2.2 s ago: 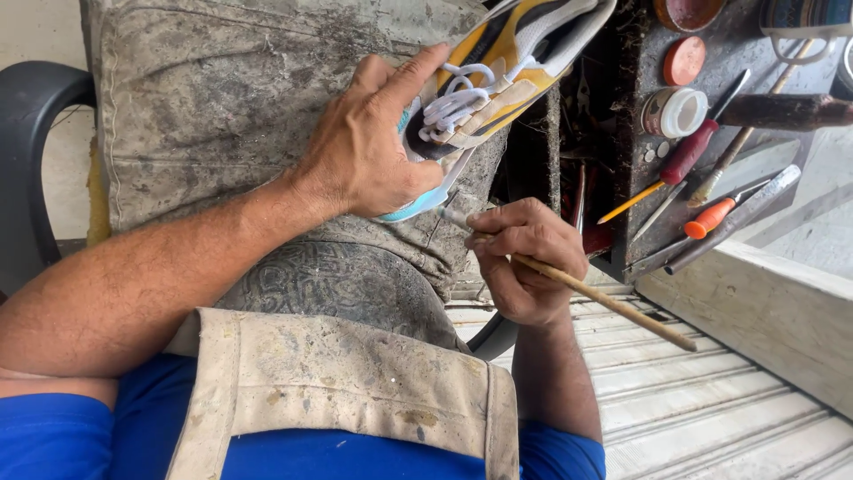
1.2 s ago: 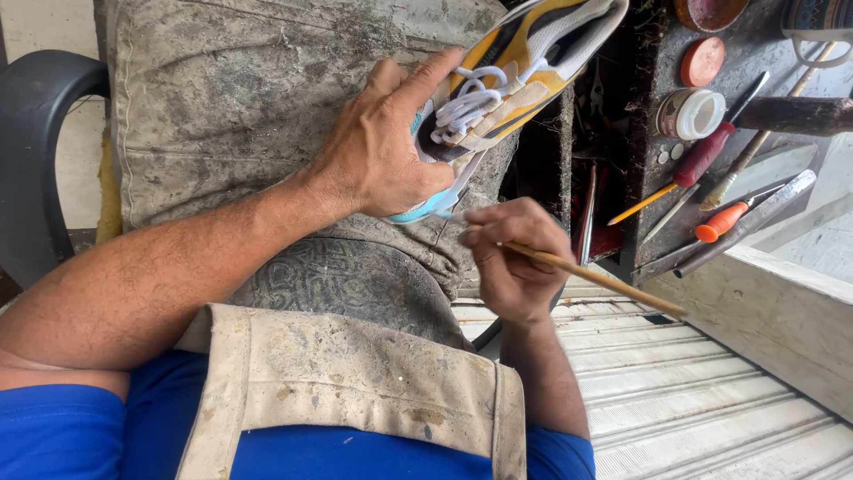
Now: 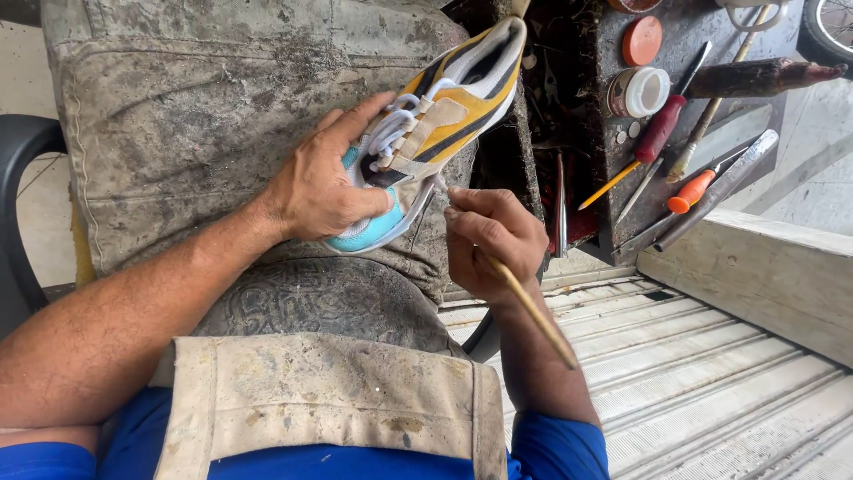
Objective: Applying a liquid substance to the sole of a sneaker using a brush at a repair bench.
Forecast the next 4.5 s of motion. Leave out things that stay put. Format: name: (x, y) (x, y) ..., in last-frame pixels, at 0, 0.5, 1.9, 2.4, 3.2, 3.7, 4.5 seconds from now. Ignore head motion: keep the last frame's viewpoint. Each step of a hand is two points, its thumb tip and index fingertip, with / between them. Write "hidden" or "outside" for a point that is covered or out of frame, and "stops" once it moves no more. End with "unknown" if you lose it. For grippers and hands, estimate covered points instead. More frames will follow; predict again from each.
yellow, white and turquoise sneaker: (424, 133) (411, 170) (407, 170) (411, 173) (326, 87) (298, 228) (299, 251)
long wooden-handled brush: (509, 277) (474, 289) (484, 261) (469, 254) (467, 197) (428, 214) (501, 273)
left hand: (385, 199)/(390, 92) (400, 200)/(383, 138) (399, 197)/(381, 150) (404, 209)/(383, 150) (410, 198)/(375, 107) (300, 332)/(304, 258) (372, 245)/(362, 185)
right hand: (454, 210)/(448, 221) (423, 235)/(418, 249) (403, 251)/(409, 264) (389, 256)/(399, 262) (382, 219)/(433, 152) (404, 233)/(399, 177) (434, 269)/(459, 235)

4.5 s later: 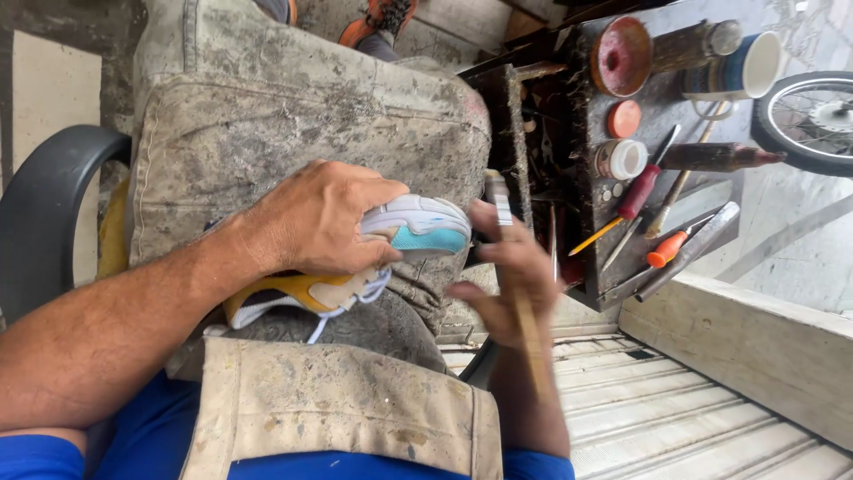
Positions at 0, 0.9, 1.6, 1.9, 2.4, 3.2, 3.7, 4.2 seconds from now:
yellow, white and turquoise sneaker: (340, 260) (341, 299) (351, 296) (354, 297) (355, 288) (359, 270) (359, 273) (358, 284)
long wooden-handled brush: (517, 287) (477, 291) (455, 300) (460, 309) (500, 299) (516, 286) (530, 291) (517, 310)
left hand: (404, 259)/(398, 209) (424, 293)/(417, 244) (373, 293)/(359, 282) (381, 299)/(364, 273) (369, 306)/(353, 270) (350, 292)/(362, 252) (354, 306)/(367, 247) (351, 319)/(357, 244)
right hand: (460, 281)/(484, 253) (428, 280)/(456, 275) (405, 307)/(432, 274) (414, 311)/(443, 291) (450, 296)/(497, 279) (458, 285)/(518, 266) (478, 287)/(519, 255) (467, 291)/(517, 293)

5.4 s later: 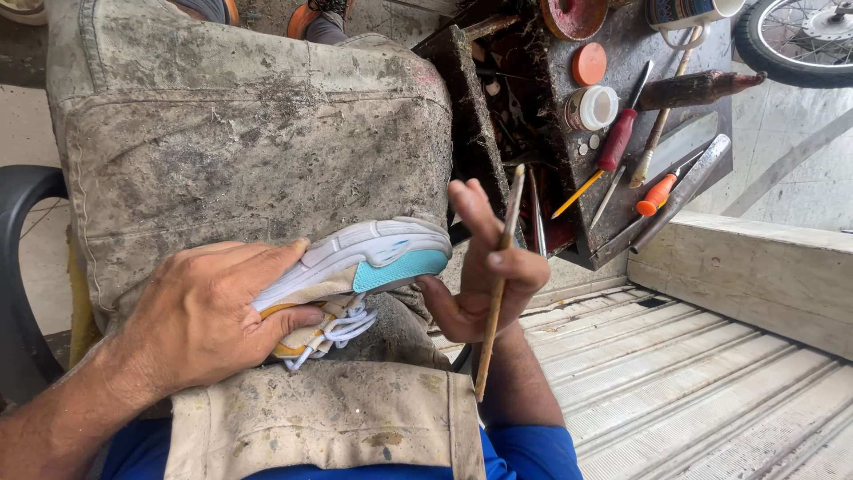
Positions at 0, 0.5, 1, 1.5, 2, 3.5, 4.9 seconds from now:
yellow, white and turquoise sneaker: (315, 287) (312, 287) (311, 287) (300, 301) (284, 300) (293, 230) (363, 262)
long wooden-handled brush: (498, 284) (484, 283) (460, 275) (452, 282) (454, 292) (422, 302) (490, 281)
left hand: (321, 320)/(304, 246) (319, 326)/(313, 249) (332, 313)/(312, 258) (289, 351)/(249, 255) (268, 309)/(252, 256) (326, 307)/(281, 198) (408, 300)/(375, 189)
right hand: (428, 274)/(489, 263) (430, 270)/(476, 261) (396, 282)/(441, 258) (405, 284)/(445, 272) (402, 321)/(426, 262) (346, 313)/(382, 261) (423, 309)/(465, 251)

